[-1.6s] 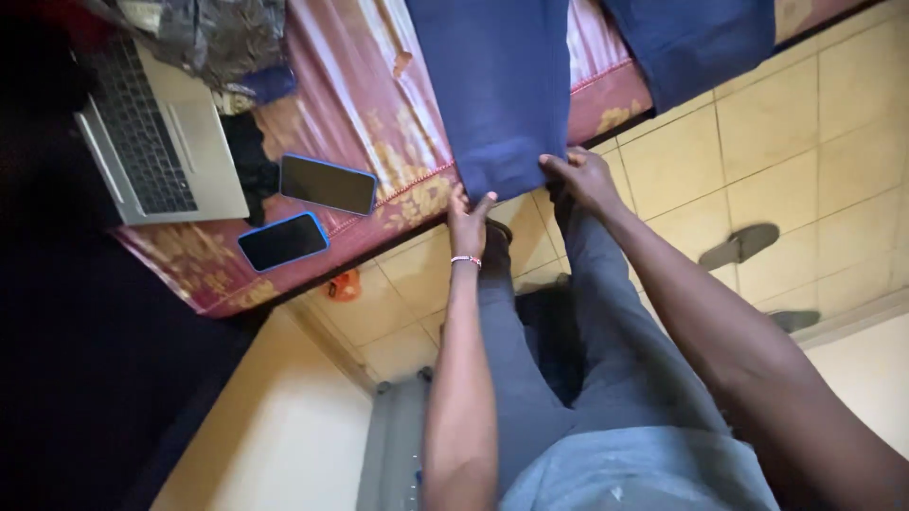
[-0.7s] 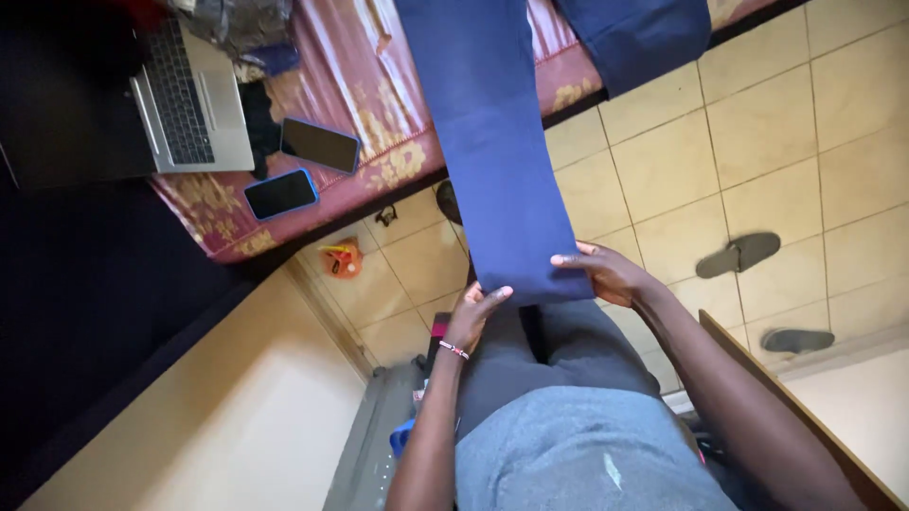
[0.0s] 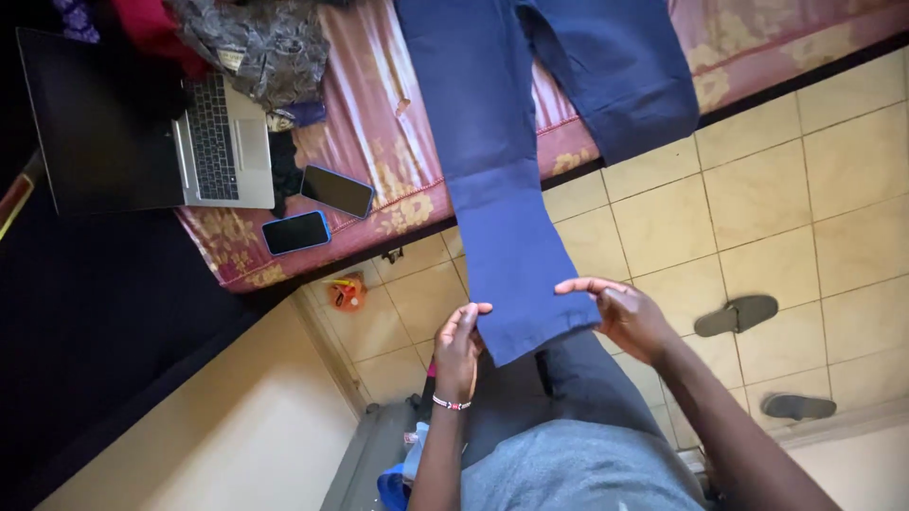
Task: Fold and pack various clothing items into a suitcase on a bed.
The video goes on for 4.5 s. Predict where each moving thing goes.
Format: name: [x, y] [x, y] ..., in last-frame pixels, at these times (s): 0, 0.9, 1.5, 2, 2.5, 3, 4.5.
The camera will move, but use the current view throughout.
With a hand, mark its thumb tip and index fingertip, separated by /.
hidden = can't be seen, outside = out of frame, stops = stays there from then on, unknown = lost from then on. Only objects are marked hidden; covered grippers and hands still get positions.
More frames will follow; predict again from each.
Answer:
navy blue trousers: [511, 99] [455, 53] [458, 63] [477, 76] [562, 74] [579, 68] [449, 67]
left hand: [473, 315]/[485, 312] outside [486, 200]/[484, 201] [585, 202]/[563, 196] [640, 220]/[629, 217] [670, 260]/[657, 250] [524, 142]/[524, 154]
right hand: [584, 295]/[557, 293] outside [548, 175]/[542, 178] [629, 171]/[631, 155] [693, 178]/[683, 175] [719, 238]/[707, 234] [580, 70]/[591, 67]

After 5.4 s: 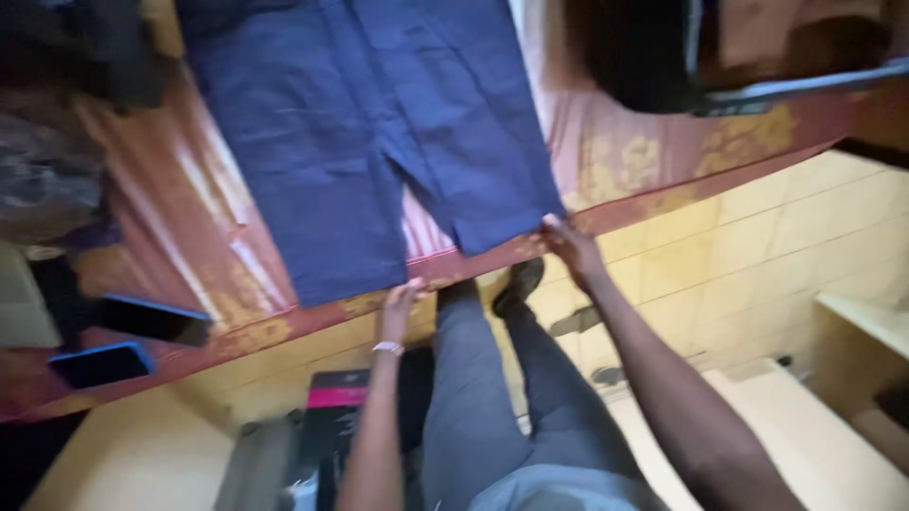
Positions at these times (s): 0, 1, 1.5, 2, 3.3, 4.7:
navy blue trousers: [391, 121] [475, 189] [475, 189] [475, 189] [446, 192] [515, 249]
left hand: [414, 283]/[421, 279] [486, 284]/[474, 269] [511, 266]/[502, 257] [431, 332]/[430, 324] [305, 146]/[283, 150] [398, 104]/[390, 116]
right hand: [554, 219]/[548, 215] [607, 245]/[604, 232] [611, 223]/[611, 216] [553, 347]/[551, 341] [422, 358]/[424, 344] [553, 316]/[546, 321]

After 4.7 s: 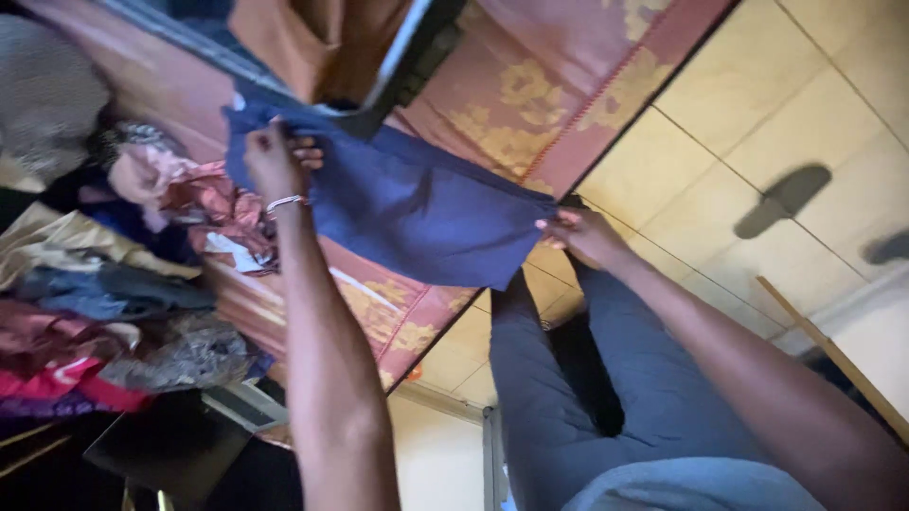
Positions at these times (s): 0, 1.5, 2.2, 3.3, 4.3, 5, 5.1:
navy blue trousers: [398, 199] [346, 164] [364, 166] [380, 184] [400, 200] [374, 228] [367, 249]
left hand: [268, 119]/[277, 130] [410, 257]/[404, 248] [453, 264]/[456, 271] [365, 276]/[375, 259] [342, 192]/[353, 178] [372, 243]/[350, 216] [385, 278]/[360, 240]
right hand: [537, 228]/[543, 233] [473, 266]/[475, 263] [493, 198]/[500, 205] [493, 265]/[495, 264] [352, 165]/[365, 174] [406, 254]/[410, 250] [396, 281]/[403, 273]

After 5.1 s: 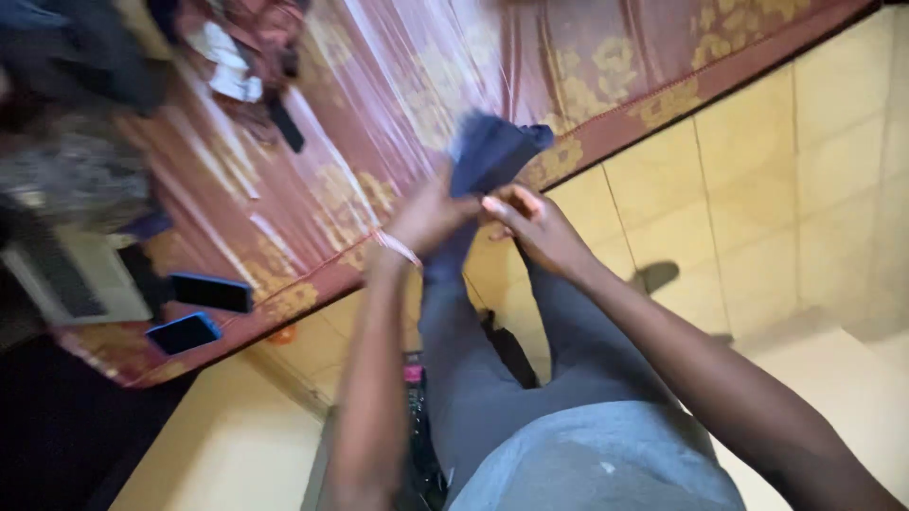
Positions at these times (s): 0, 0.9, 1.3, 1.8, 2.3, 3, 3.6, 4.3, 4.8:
navy blue trousers: [480, 170] [592, 465] [739, 509] [828, 338] outside outside stops
left hand: [482, 205]/[461, 165] outside [602, 456]/[584, 406] [721, 426]/[684, 325] [772, 71]/[706, 43] outside [581, 302]/[570, 297] [427, 377]/[429, 354] [403, 210]/[403, 199]
right hand: [495, 210]/[490, 211] outside/[662, 436] outside/[850, 498] outside outside outside [696, 162]/[674, 155] [548, 272]/[535, 252] [481, 57]/[465, 44]

